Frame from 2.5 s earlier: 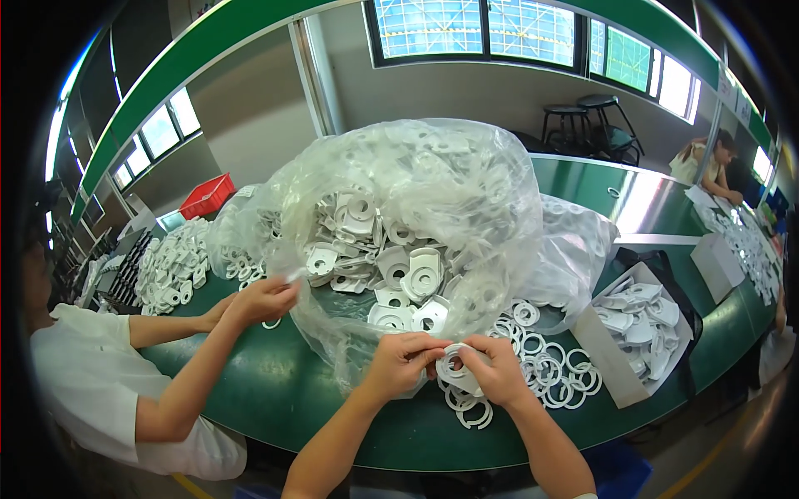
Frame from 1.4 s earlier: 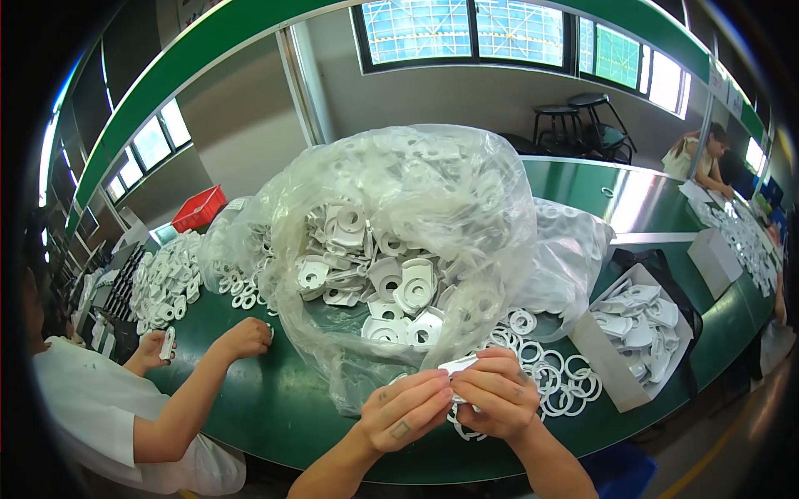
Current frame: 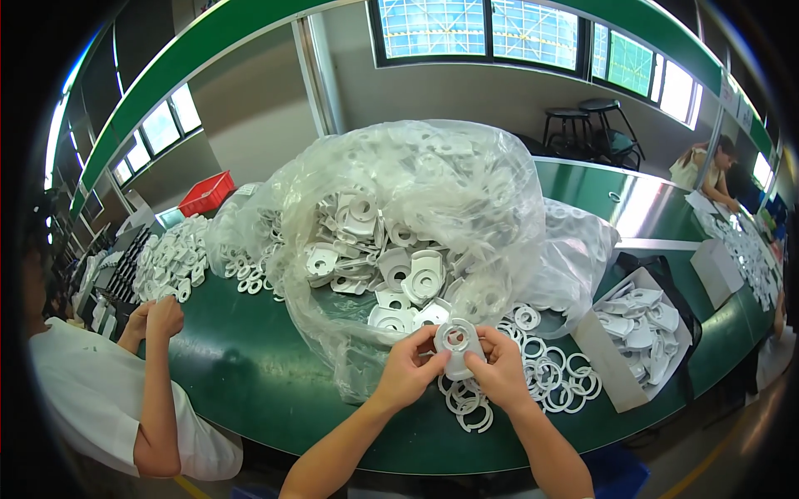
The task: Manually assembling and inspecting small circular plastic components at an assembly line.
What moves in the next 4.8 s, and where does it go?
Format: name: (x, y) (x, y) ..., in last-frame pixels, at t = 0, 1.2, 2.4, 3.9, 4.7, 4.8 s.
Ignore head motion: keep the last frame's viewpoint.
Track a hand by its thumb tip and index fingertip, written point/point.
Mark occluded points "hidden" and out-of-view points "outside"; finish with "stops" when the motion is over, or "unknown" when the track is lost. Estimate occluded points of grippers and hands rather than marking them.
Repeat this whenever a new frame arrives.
white plastic plate with round hole: (458, 346) (630, 355) hidden hidden hidden hidden
white plastic plate with round hole: (424, 276) (424, 276) (427, 275) (455, 317) (467, 315) (467, 315)
small white plastic washer: hidden hidden (514, 312) (451, 331) (463, 325) (464, 325)
left hand: (449, 354)/(452, 333) (410, 383)/(411, 360) (426, 284)/(406, 276) (438, 335)/(444, 332) (410, 325)/(415, 319) (411, 328)/(413, 320)
right hand: (465, 356)/(460, 338) (638, 353)/(633, 341) (524, 308)/(516, 308) (456, 324)/(460, 311) (480, 310)/(469, 303) (485, 308)/(470, 303)

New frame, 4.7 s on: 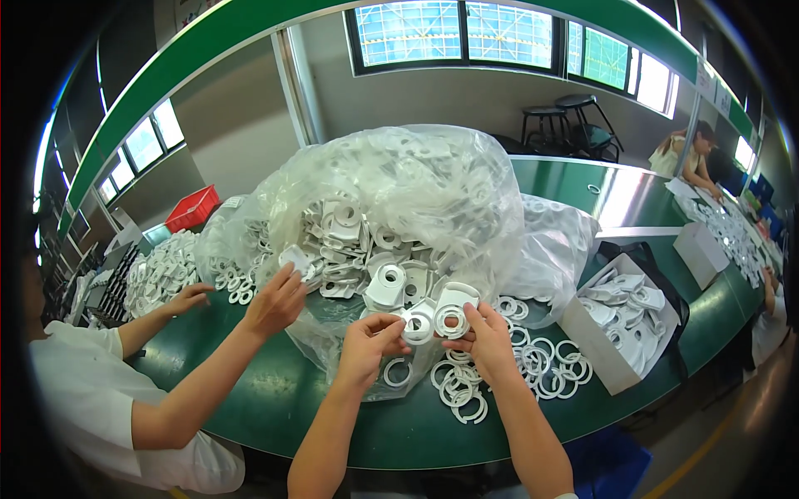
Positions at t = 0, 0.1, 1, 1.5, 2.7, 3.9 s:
white plastic plate with round hole: (454, 312) (454, 312) (452, 318) (456, 312) (437, 324) (437, 331)
white plastic split ring: (417, 326) (411, 323) (423, 335) (433, 332) (438, 340) hidden
small white plastic washer: (451, 322) (452, 322) (453, 328) (456, 322) (440, 339) hidden
left hand: (400, 325)/(404, 319) (401, 328)/(402, 320) (409, 334)/(410, 327) (413, 332)/(417, 327) (425, 335)/(423, 328) (430, 342)/(422, 340)
right hand: (467, 305)/(456, 300) (471, 304)/(456, 300) (471, 306)/(446, 303) (477, 302)/(452, 297) (447, 325)/(435, 315) (442, 334)/(434, 321)

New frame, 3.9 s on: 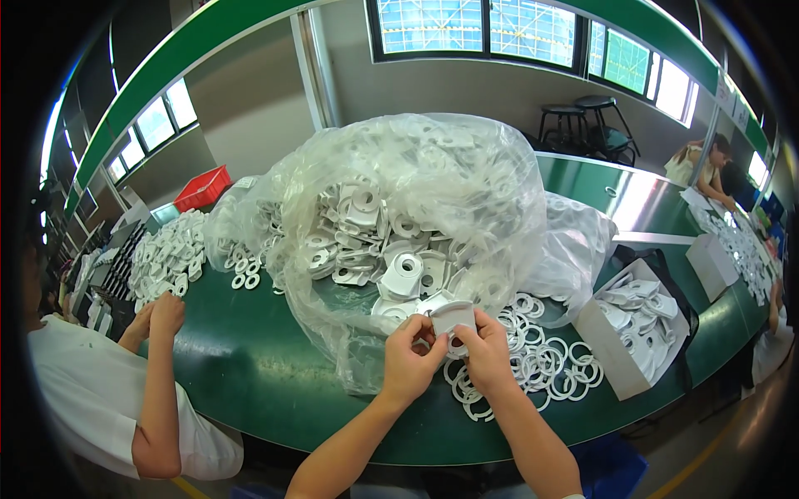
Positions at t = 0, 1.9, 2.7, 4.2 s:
left hand: (444, 336)/(436, 333) (441, 336)/(443, 322) (437, 330)/(438, 315) (441, 340)/(443, 322)

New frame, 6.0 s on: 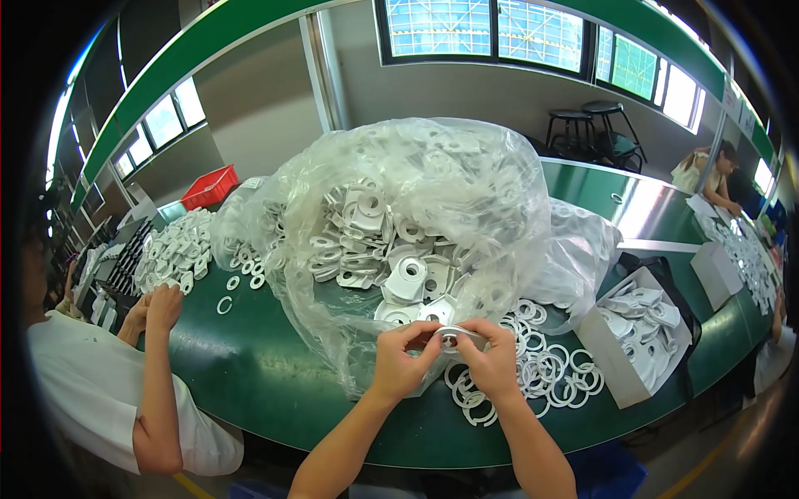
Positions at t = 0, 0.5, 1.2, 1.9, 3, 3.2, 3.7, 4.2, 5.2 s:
white plastic plate with round hole: (407, 279) (407, 279) (407, 279) (407, 279) (407, 279) (408, 279) (433, 294) (464, 327) (452, 328)
white plastic split ring: hidden (413, 372) hidden hidden (373, 301) (377, 309) (389, 333) (419, 360) (408, 360)
small white plastic washer: hidden hidden hidden hidden hidden (525, 309) (527, 312) (523, 307) (458, 320)
left hand: (439, 338)/(441, 326) (431, 332)/(428, 315) (444, 344)/(441, 334) (435, 338)/(437, 326) (385, 293)/(381, 288) (397, 287)/(384, 281) (411, 307)/(403, 307) (445, 336)/(441, 338) (435, 332)/(435, 335)
right hand: (461, 335)/(455, 331) (461, 329)/(453, 318) (452, 339)/(453, 335) (448, 340)/(442, 332) (543, 323)/(547, 312) (522, 321)/(529, 310) (521, 325)/(528, 314) (525, 317)/(526, 313) (467, 341)/(472, 316)

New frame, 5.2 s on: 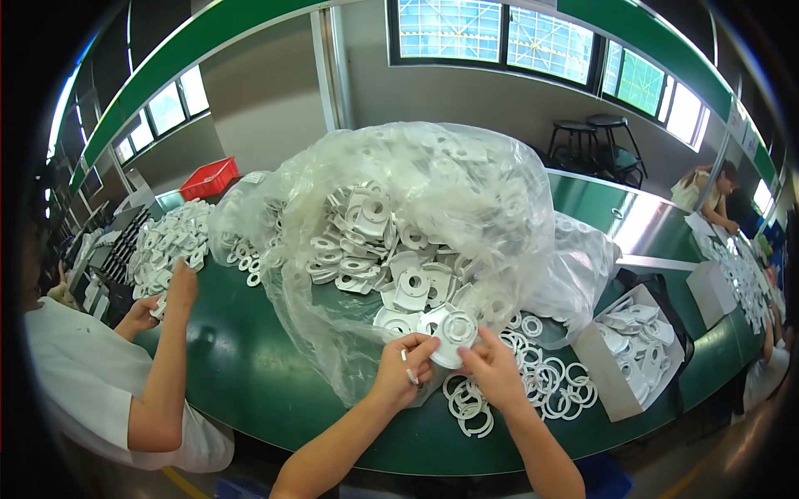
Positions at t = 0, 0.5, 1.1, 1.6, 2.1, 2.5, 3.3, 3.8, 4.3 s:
white plastic plate with round hole: (453, 337) (457, 338) (455, 344) (450, 353) (449, 358) (455, 354) (462, 349) stops
white plastic split ring: (408, 367) (387, 366) (392, 373) (446, 341) (443, 345) (451, 342) (459, 339) stops
small white plastic washer: (458, 328) (460, 328) (454, 333) (446, 343) (445, 348) (453, 343) (459, 339) stops
left hand: (435, 340)/(435, 342) (387, 351)/(385, 347) (389, 359)/(392, 348) (432, 334)/(432, 331) (433, 338)/(432, 332) (440, 343)/(439, 329) (455, 356)/(451, 331) (452, 350)/(453, 332) (450, 344)/(455, 337)
right hand: (466, 350)/(471, 325) (472, 346)/(470, 326) (466, 352)/(461, 334) (458, 362)/(451, 343) (459, 364)/(451, 345) (452, 363)/(455, 337) (461, 356)/(464, 330) (464, 358)/(467, 330) (465, 352)/(463, 337)

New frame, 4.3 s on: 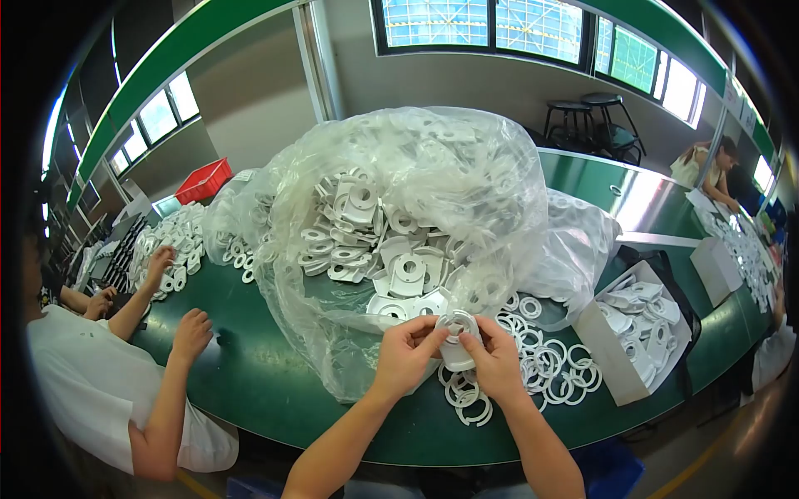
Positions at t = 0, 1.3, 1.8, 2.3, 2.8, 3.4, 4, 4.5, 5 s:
left hand: (444, 330)/(449, 323) (439, 329)/(446, 329) (440, 331)/(447, 327) (447, 354)/(452, 334) (449, 352)/(449, 317) (436, 343)/(445, 310) (441, 337)/(443, 309) (436, 332)/(438, 322) (432, 331)/(434, 327)
right hand: (460, 339)/(457, 323) (462, 338)/(455, 326) (464, 337)/(458, 325) (474, 351)/(471, 350) (474, 347)/(469, 339) (466, 351)/(457, 336) (464, 346)/(463, 333) (460, 345)/(457, 331) (456, 350)/(454, 334)

